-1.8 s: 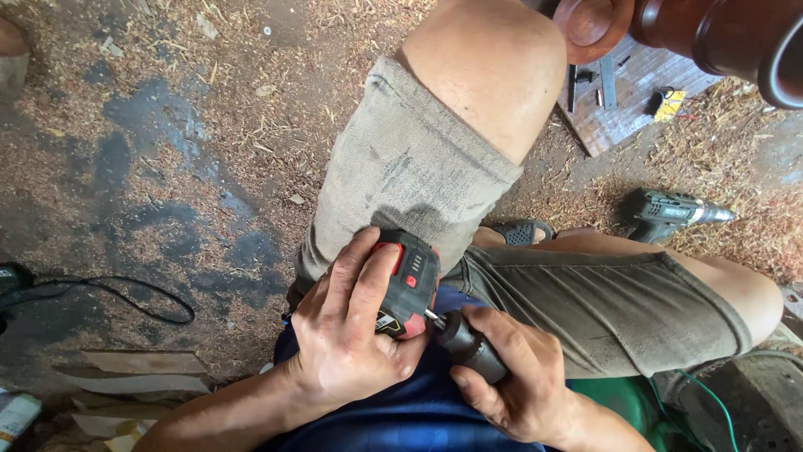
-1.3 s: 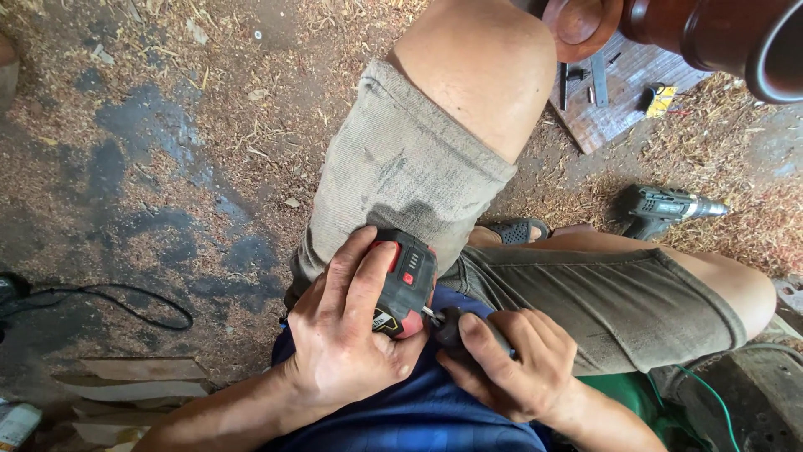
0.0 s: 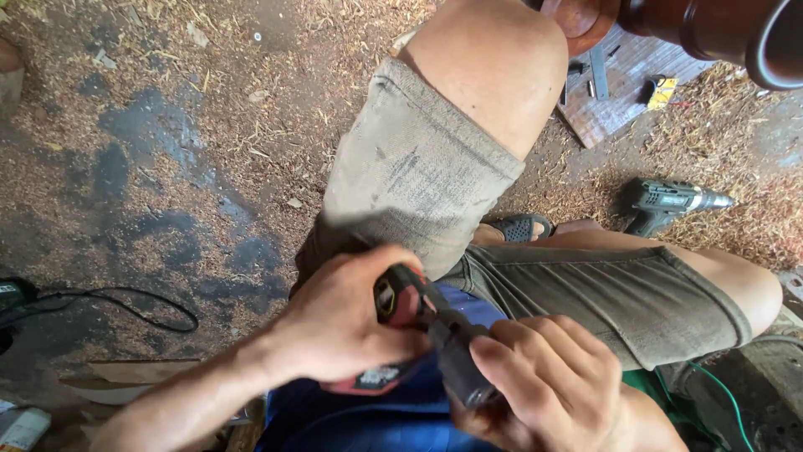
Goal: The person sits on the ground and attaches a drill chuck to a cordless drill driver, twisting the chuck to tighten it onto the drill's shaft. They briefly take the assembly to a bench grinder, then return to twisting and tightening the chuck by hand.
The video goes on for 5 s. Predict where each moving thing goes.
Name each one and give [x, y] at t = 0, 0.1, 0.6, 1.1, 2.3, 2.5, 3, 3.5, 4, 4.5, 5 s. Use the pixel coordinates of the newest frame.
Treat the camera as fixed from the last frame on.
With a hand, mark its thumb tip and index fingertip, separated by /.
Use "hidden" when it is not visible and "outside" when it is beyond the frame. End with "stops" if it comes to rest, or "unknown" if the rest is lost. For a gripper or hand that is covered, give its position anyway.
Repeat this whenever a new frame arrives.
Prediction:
metal drill chuck with bit: [464, 358] [488, 379] [496, 368] [491, 357] [461, 347] [464, 346] [464, 335] [456, 336] [464, 344] [468, 351] [461, 324]
left hand: [423, 347]/[416, 291] [416, 342]/[418, 286] [424, 337]/[425, 281] [423, 332]/[415, 288] [415, 332]/[408, 292] [417, 330]/[406, 297] [417, 331]/[407, 284] [419, 328]/[407, 286] [415, 333]/[404, 294] [414, 339]/[411, 294] [418, 333]/[421, 288]
right hand: [462, 370]/[497, 340] [487, 386]/[516, 367] [485, 390]/[524, 354] [474, 373]/[517, 340] [470, 365]/[471, 335] [461, 375]/[470, 338] [431, 401]/[445, 346] [458, 349]/[419, 349] [468, 378]/[452, 372] [489, 397]/[471, 440] [473, 425]/[508, 381]

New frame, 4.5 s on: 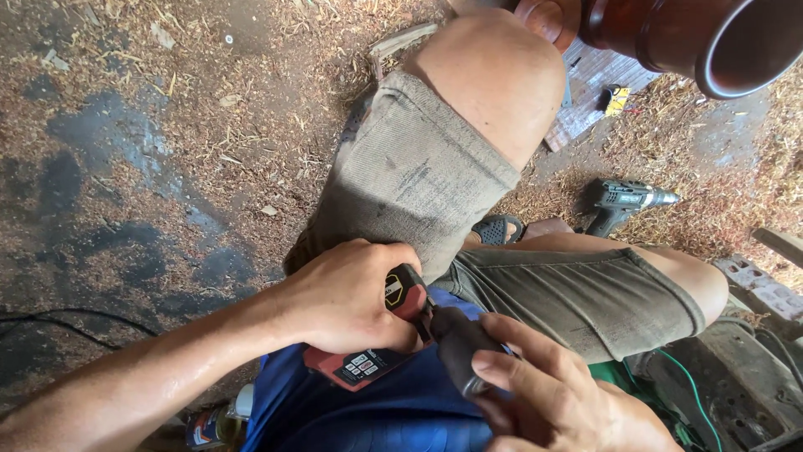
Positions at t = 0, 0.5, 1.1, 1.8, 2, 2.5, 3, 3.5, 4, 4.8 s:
red and black battery pack: [379, 328] [376, 325] [426, 245] [420, 243] [425, 250] [442, 256] [442, 261] [481, 265] [479, 259] [488, 260]
metal drill chuck with bit: [467, 352] [470, 325] [545, 196] [531, 213] [584, 227] [536, 280] [545, 239] [519, 349] [531, 331] [514, 325]
left hand: [413, 343]/[406, 298] [418, 337]/[416, 292] [478, 234]/[473, 202] [478, 245]/[452, 220] [480, 254]/[474, 233] [490, 258]/[466, 210] [485, 257]/[464, 202] [483, 290]/[487, 219] [488, 282]/[481, 213] [486, 278]/[494, 213]
right hand: [487, 395]/[479, 439] [487, 424]/[521, 378] [508, 209]/[567, 194] [572, 250]/[524, 216] [522, 343]/[557, 170] [513, 304]/[525, 246] [521, 308]/[534, 222] [540, 331]/[499, 310] [496, 314]/[519, 304] [549, 346]/[496, 295]

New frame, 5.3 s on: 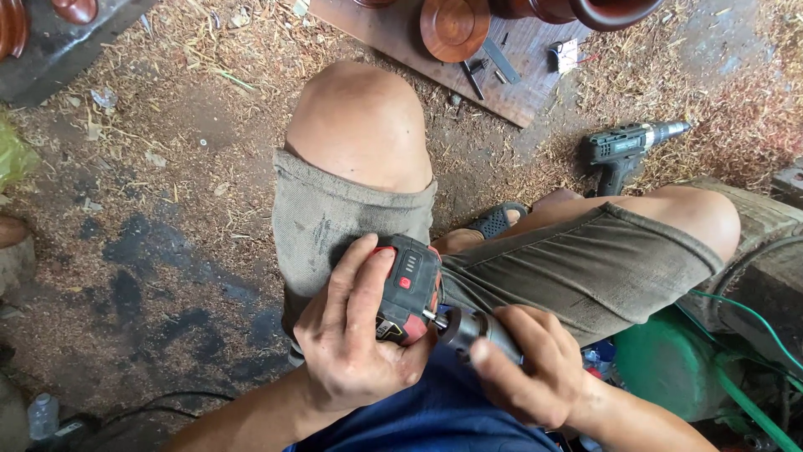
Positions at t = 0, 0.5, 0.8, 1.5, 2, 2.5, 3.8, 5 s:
red and black battery pack: [400, 289] [407, 290] [405, 289] [397, 286] [397, 285] [391, 283] [371, 287] [350, 285]
metal drill chuck with bit: [481, 336] [486, 334] [488, 330] [479, 328] [480, 326] [468, 338] [500, 320] [464, 317]
left hand: [414, 302]/[379, 248] [420, 305]/[387, 250] [422, 305]/[386, 250] [410, 301]/[376, 246] [412, 302]/[378, 242] [413, 314]/[365, 238] [399, 312]/[352, 235] [375, 313]/[336, 234]
right hand: [485, 353]/[482, 343] [542, 336]/[465, 319] [493, 364]/[476, 299] [444, 376]/[510, 324] [462, 348]/[453, 322] [461, 380]/[481, 304] [527, 352]/[482, 287] [490, 336]/[436, 298]

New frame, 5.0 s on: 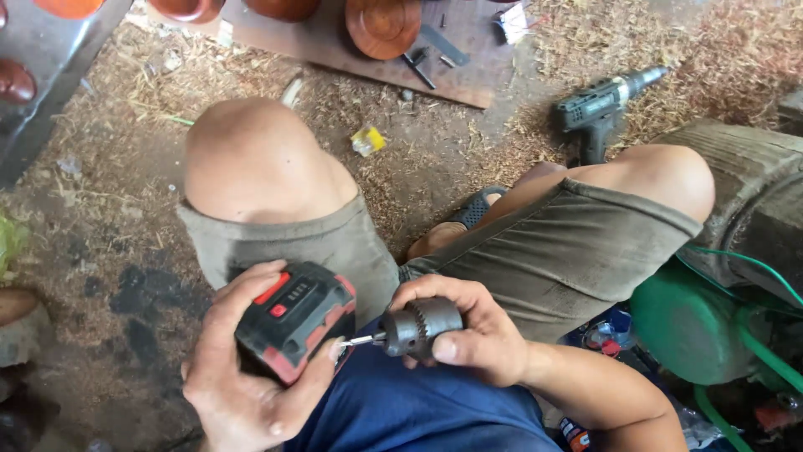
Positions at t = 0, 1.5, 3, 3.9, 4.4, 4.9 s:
metal drill chuck with bit: [422, 330] [410, 67] [409, 151] [441, 209] [433, 210] [442, 206]
left hand: [329, 343]/[269, 276] [362, 291]/[353, 237] [261, 58]/[287, 62] [277, 126]/[313, 127] [301, 151]/[321, 147] [286, 162]/[311, 121]
right hand: [443, 347]/[398, 313] [424, 40]/[430, 32] [421, 179]/[386, 112] [428, 246]/[440, 156] [411, 244]/[424, 183] [411, 239]/[435, 177]

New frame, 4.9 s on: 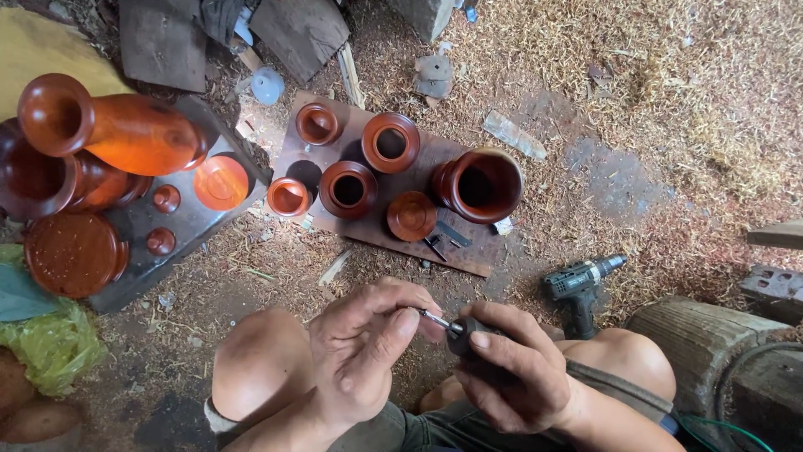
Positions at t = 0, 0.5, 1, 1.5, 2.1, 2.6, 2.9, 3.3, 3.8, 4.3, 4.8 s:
metal drill chuck with bit: [483, 348] [483, 351] [470, 358] [469, 355] [527, 284] [640, 270] [674, 322] [689, 444] outside outside outside
left hand: [403, 319]/[420, 299] [416, 321]/[427, 317] [413, 330]/[419, 322] [419, 324]/[423, 321] [407, 205]/[417, 210] [464, 237]/[459, 233] [450, 265]/[441, 266] outside outside outside outside
right hand: [458, 368]/[483, 332] [476, 386]/[491, 324] [509, 342]/[451, 345] [439, 374]/[478, 335] [499, 306]/[536, 258] [690, 257]/[625, 250] [725, 323]/[658, 306] outside/[664, 427] outside outside outside

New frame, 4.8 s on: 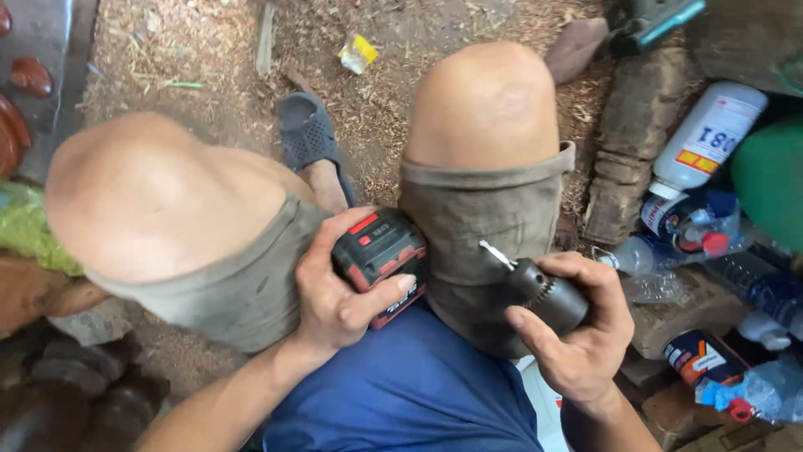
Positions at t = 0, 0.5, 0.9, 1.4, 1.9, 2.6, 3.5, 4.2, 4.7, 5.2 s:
red and black battery pack: [380, 261] [281, 299] [246, 323] [261, 287] [196, 346] [212, 331] [201, 324] [199, 325] [209, 319] [197, 326]
metal drill chuck with bit: [547, 295] [454, 268] [396, 282] [321, 336] [314, 331] [362, 297] [274, 342] [347, 292] [342, 306] [314, 317]
left hand: [402, 281]/[372, 216] [301, 304]/[270, 249] [273, 313]/[238, 245] [278, 277]/[253, 220] [259, 323]/[168, 310] [281, 313]/[189, 294] [269, 305]/[174, 288] [268, 306]/[172, 291] [271, 305]/[181, 283] [265, 304]/[166, 292]
right hand: [513, 311]/[553, 268] [458, 305]/[470, 231] [381, 319]/[405, 246] [320, 359]/[315, 303] [307, 365]/[314, 287] [352, 320]/[350, 270] [317, 391]/[243, 341] [357, 321]/[346, 267] [371, 313]/[308, 320] [326, 320]/[330, 334]

